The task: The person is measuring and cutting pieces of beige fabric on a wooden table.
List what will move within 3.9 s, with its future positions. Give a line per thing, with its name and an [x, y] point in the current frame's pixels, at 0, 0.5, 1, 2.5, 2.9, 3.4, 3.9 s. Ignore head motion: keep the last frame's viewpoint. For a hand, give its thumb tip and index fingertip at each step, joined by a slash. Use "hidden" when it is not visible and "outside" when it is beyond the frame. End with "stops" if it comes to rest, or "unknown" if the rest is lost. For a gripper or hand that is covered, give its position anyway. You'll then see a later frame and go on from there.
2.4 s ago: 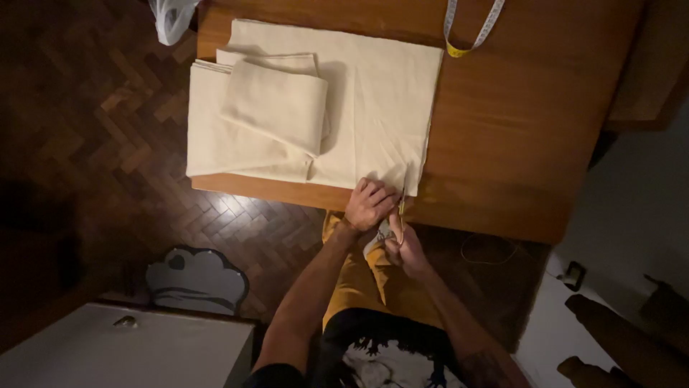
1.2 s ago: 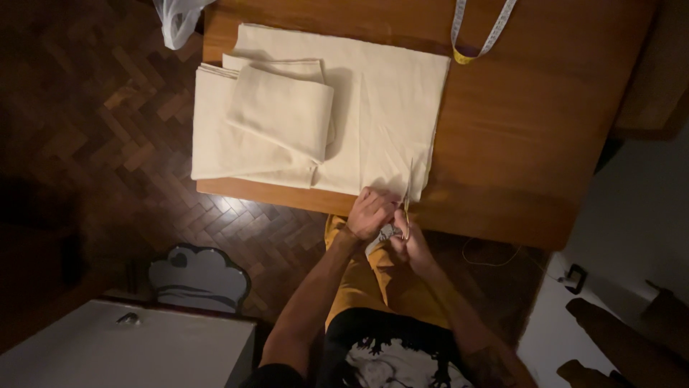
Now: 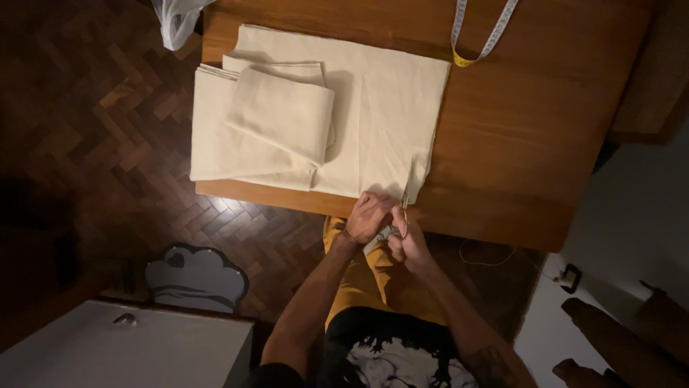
gold-handled scissors: [405, 203] [403, 199] [404, 194] [407, 185] [407, 179] [408, 173] [407, 169]
left hand: [392, 216]/[393, 199] [388, 219]/[394, 196] [390, 229]/[395, 215] [391, 230]/[394, 212] stops
right hand: [398, 209]/[397, 230] [399, 210]/[393, 229] [396, 202]/[388, 210] [401, 195]/[391, 209] [403, 189]/[386, 204] [402, 183]/[388, 200] [401, 181]/[394, 201]

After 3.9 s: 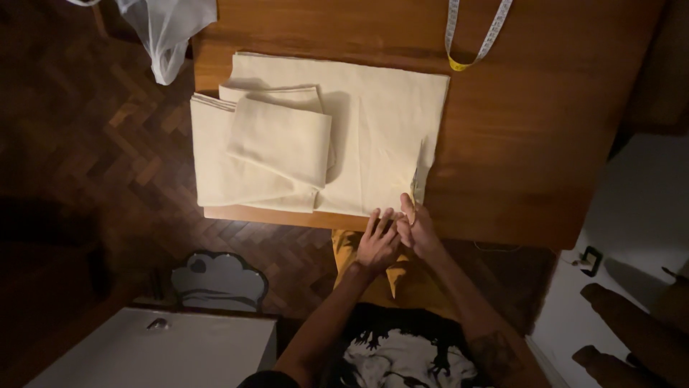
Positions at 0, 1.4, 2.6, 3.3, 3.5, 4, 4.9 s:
gold-handled scissors: [413, 184] [411, 185] [414, 182] [414, 176] [414, 173] [414, 173] [418, 166]
left hand: [400, 241]/[402, 223] [403, 256]/[401, 229] [405, 262]/[405, 234] [405, 264]/[406, 233] stops
right hand: [408, 198]/[402, 217] [404, 196]/[397, 215] [409, 191]/[394, 201] [409, 185]/[400, 202] [411, 183]/[410, 212] [411, 183]/[407, 206] [410, 178]/[404, 197]

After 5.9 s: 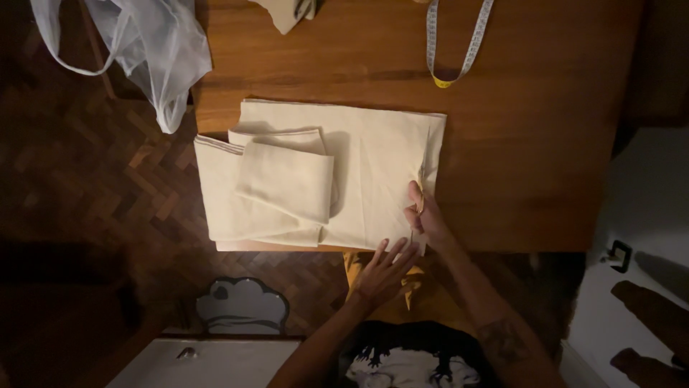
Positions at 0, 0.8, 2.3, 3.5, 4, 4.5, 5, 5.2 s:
gold-handled scissors: [421, 172] [422, 169] [425, 168] [428, 157] [429, 154] stops
right hand: [415, 184]/[414, 207] [415, 178]/[411, 197] [419, 181]/[417, 199] [422, 172]/[422, 191] [425, 168]/[422, 188] stops

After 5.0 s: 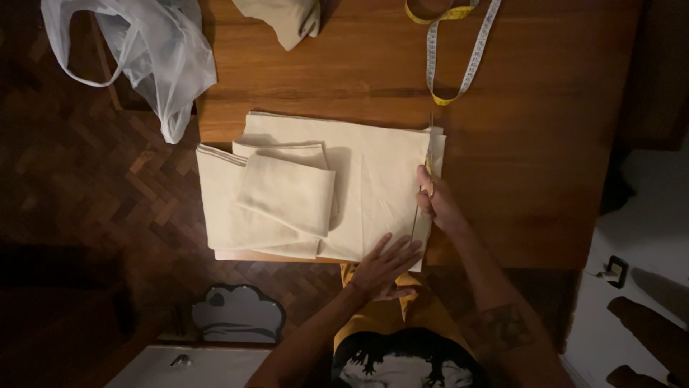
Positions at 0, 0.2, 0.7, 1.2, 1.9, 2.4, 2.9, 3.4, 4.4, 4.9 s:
gold-handled scissors: [428, 156] [431, 160] [452, 168] [489, 221] [539, 206] [555, 244] [555, 244] [555, 244] [551, 221] [557, 250]
long narrow beige fabric strip: [431, 194] [431, 194] [432, 189] [453, 185] [479, 210] [486, 246] [470, 231] [633, 122] [557, 73] [557, 73]
narrow folded beige fabric piece: [284, 194] [284, 194] [284, 194] [284, 194] [284, 194] [284, 194] [284, 194] [316, 212] [331, 212] [316, 217]
left hand: [416, 292]/[420, 251] [415, 293]/[421, 252] [420, 265]/[425, 238] [429, 178]/[418, 135] [462, 239]/[463, 210] [476, 258]/[473, 244] [452, 241]/[455, 218] [295, 227]/[273, 225] [446, 234]/[449, 214] [431, 239]/[441, 228]
right hand: [423, 169]/[421, 188] [423, 173]/[423, 191] [442, 180]/[439, 192] [465, 239]/[469, 242] [524, 231]/[541, 223] [489, 242]/[488, 233] [463, 235]/[473, 206] [615, 150]/[641, 110] [524, 219]/[535, 207] [548, 238]/[551, 225]

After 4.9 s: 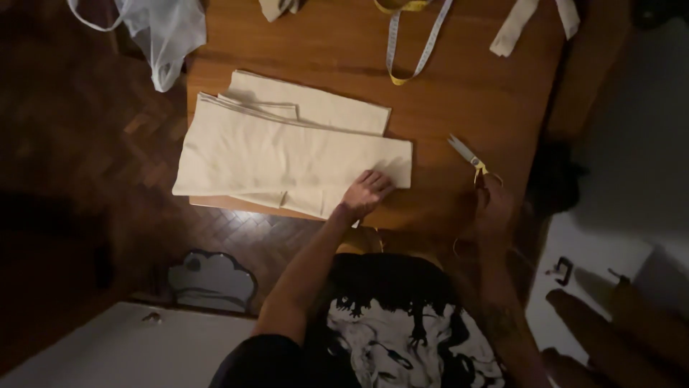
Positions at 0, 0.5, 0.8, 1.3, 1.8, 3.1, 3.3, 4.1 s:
gold-handled scissors: [478, 166] [441, 202] [394, 214] [387, 211] [386, 198] [389, 194] [389, 195] [390, 187]
left hand: [383, 196]/[392, 186] [386, 234]/[384, 230] [370, 201]/[369, 195] [376, 190]/[381, 177] [381, 188]/[383, 178] [381, 193]/[386, 180] [381, 193]/[386, 181] [381, 189]/[384, 176]
right hand: [479, 187]/[480, 175] [436, 222]/[436, 210] [398, 232]/[390, 246] [391, 228]/[387, 243] [389, 217]/[387, 230] [389, 217]/[389, 225] [389, 218]/[387, 227] [390, 210]/[391, 224]

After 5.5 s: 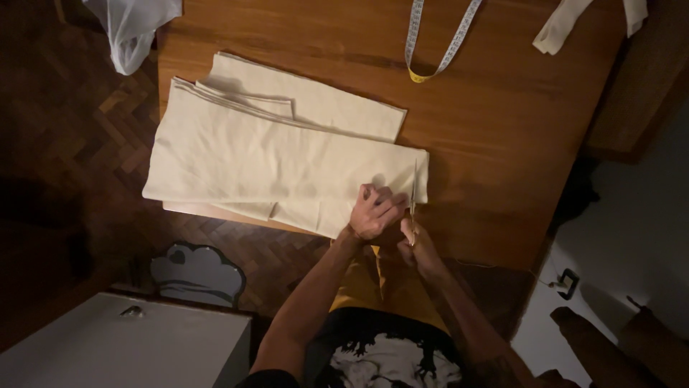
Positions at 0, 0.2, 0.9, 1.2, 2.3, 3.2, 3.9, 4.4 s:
gold-handled scissors: [413, 206] [413, 208] [412, 203] [411, 200] [410, 190] [412, 184] [410, 178] [411, 175]
left hand: [401, 211]/[404, 200] [401, 214]/[405, 202] [395, 214]/[400, 202] [401, 226]/[404, 206] [396, 219]/[402, 200] [396, 221]/[405, 201] [398, 222]/[405, 201] [402, 224]/[404, 201]
right hand: [405, 221]/[404, 235] [404, 222]/[401, 234] [410, 215]/[405, 231] [409, 212]/[402, 231] [407, 202]/[402, 220] [404, 199]/[397, 208] [407, 193]/[404, 209] [407, 190]/[407, 211]

